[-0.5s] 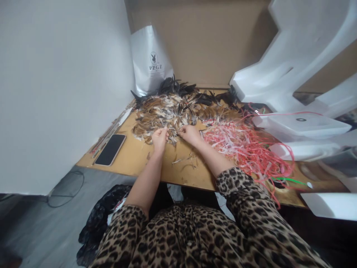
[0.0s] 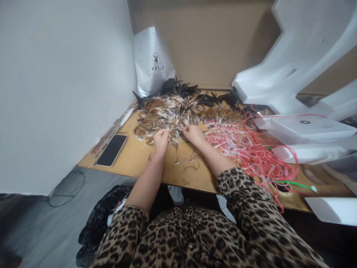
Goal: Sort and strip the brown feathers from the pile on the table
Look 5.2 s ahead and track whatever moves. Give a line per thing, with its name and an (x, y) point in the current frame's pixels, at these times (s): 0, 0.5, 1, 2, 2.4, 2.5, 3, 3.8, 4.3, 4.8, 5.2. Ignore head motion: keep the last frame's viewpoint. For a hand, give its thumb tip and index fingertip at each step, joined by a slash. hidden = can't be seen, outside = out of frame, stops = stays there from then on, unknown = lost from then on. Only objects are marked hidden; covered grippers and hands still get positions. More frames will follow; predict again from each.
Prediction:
bunch of brown and white feathers: hidden hidden (185, 132) (178, 133) (181, 138) (182, 138) (183, 138) (186, 137) (186, 137) (169, 130) (165, 133)
left hand: (168, 128)/(170, 131) (173, 130)/(173, 133) (174, 130)/(174, 133) (177, 133)/(178, 137) (187, 143)/(188, 147) (187, 145)/(188, 150) (187, 152)/(187, 156) (186, 141)/(186, 140) (187, 140)/(186, 141) (171, 131)/(171, 130) (164, 133)/(163, 133)
right hand: (185, 131)/(184, 132) (186, 139)/(187, 138) (186, 132)/(187, 133) (180, 137)/(178, 134) (182, 138)/(180, 138) (183, 139)/(180, 140) (184, 145)/(182, 145) (187, 131)/(189, 133) (186, 131)/(189, 133) (186, 130)/(187, 132) (181, 135)/(181, 137)

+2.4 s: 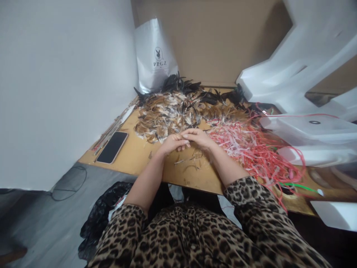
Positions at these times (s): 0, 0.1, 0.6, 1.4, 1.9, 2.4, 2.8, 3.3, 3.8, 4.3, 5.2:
bunch of brown and white feathers: (183, 137) (183, 137) (185, 136) (188, 136) (188, 135) (171, 128) (166, 131) (163, 132) (166, 132) (177, 136) (180, 136)
left hand: (188, 142)/(189, 146) (189, 144)/(189, 149) (188, 152)/(189, 155) (188, 139)/(188, 138) (188, 139)/(188, 140) (172, 129)/(172, 128) (165, 131)/(164, 131) (162, 130)/(162, 130) (165, 131)/(166, 131) (176, 137)/(176, 137) (179, 138)/(178, 138)
right hand: (184, 136)/(181, 137) (185, 137)/(181, 138) (186, 144)/(184, 144) (189, 129)/(191, 131) (188, 129)/(191, 132) (188, 129)/(189, 130) (183, 133)/(183, 135) (172, 137)/(169, 133) (181, 134)/(182, 136) (181, 134)/(182, 136) (184, 134)/(185, 136)

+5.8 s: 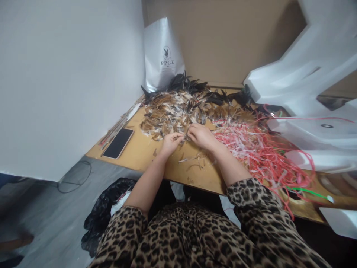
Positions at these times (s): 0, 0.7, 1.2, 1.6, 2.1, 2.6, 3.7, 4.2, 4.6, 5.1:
bunch of brown and white feathers: (185, 135) (182, 132) (178, 133) (178, 131) (183, 131) (184, 132) (176, 129) (178, 129) (182, 130) (182, 133)
left hand: (184, 138)/(184, 136) (180, 134)/(179, 133) (173, 131)/(172, 129) (175, 131)/(174, 129) (180, 134)/(180, 132) (184, 137)/(184, 136) (173, 130)/(173, 129) (177, 131)/(177, 131) (180, 133)/(181, 133) (177, 132)/(177, 132)
right hand: (189, 134)/(189, 136) (192, 132)/(191, 134) (183, 137)/(184, 137) (181, 132)/(181, 134) (185, 130)/(187, 133) (184, 132)/(186, 135) (186, 139)/(186, 139) (189, 141)/(190, 143) (192, 135)/(194, 136) (190, 139)/(192, 140)

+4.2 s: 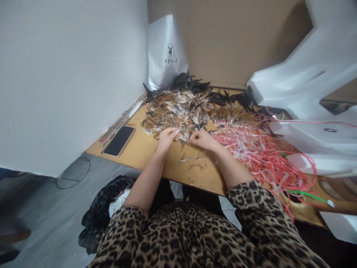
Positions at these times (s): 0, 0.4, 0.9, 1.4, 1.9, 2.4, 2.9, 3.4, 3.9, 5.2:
left hand: (180, 131)/(180, 131) (182, 133)/(183, 133) (180, 131)/(180, 131) (180, 132)/(180, 132) (180, 132)/(180, 131) (182, 133)/(183, 132) (186, 137)/(188, 137) (185, 135)/(185, 135) (181, 132)/(182, 133) (188, 133)/(187, 133)
right hand: (191, 141)/(192, 142) (194, 135)/(196, 136) (193, 139)/(194, 140) (193, 137)/(195, 138) (193, 133)/(194, 136) (185, 132)/(187, 132) (189, 131)/(191, 133) (190, 130)/(192, 133) (192, 138)/(192, 139) (190, 134)/(190, 134)

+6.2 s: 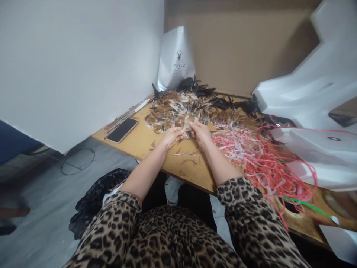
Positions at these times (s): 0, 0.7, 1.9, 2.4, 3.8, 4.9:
right hand: (189, 122)/(191, 127) (186, 126)/(188, 128) (186, 127)/(189, 130) (186, 127)/(187, 129) (185, 128)/(185, 126) (187, 125)/(190, 127)

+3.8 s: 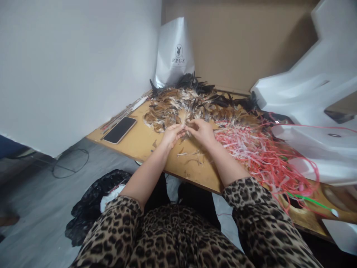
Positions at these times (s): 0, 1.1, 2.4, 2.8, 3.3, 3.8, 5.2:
left hand: (184, 125)/(184, 127) (184, 126)/(185, 127) (185, 126)/(186, 127) (186, 127)/(186, 128) (187, 128)/(186, 129) (187, 127)/(186, 128) (190, 130)/(189, 132)

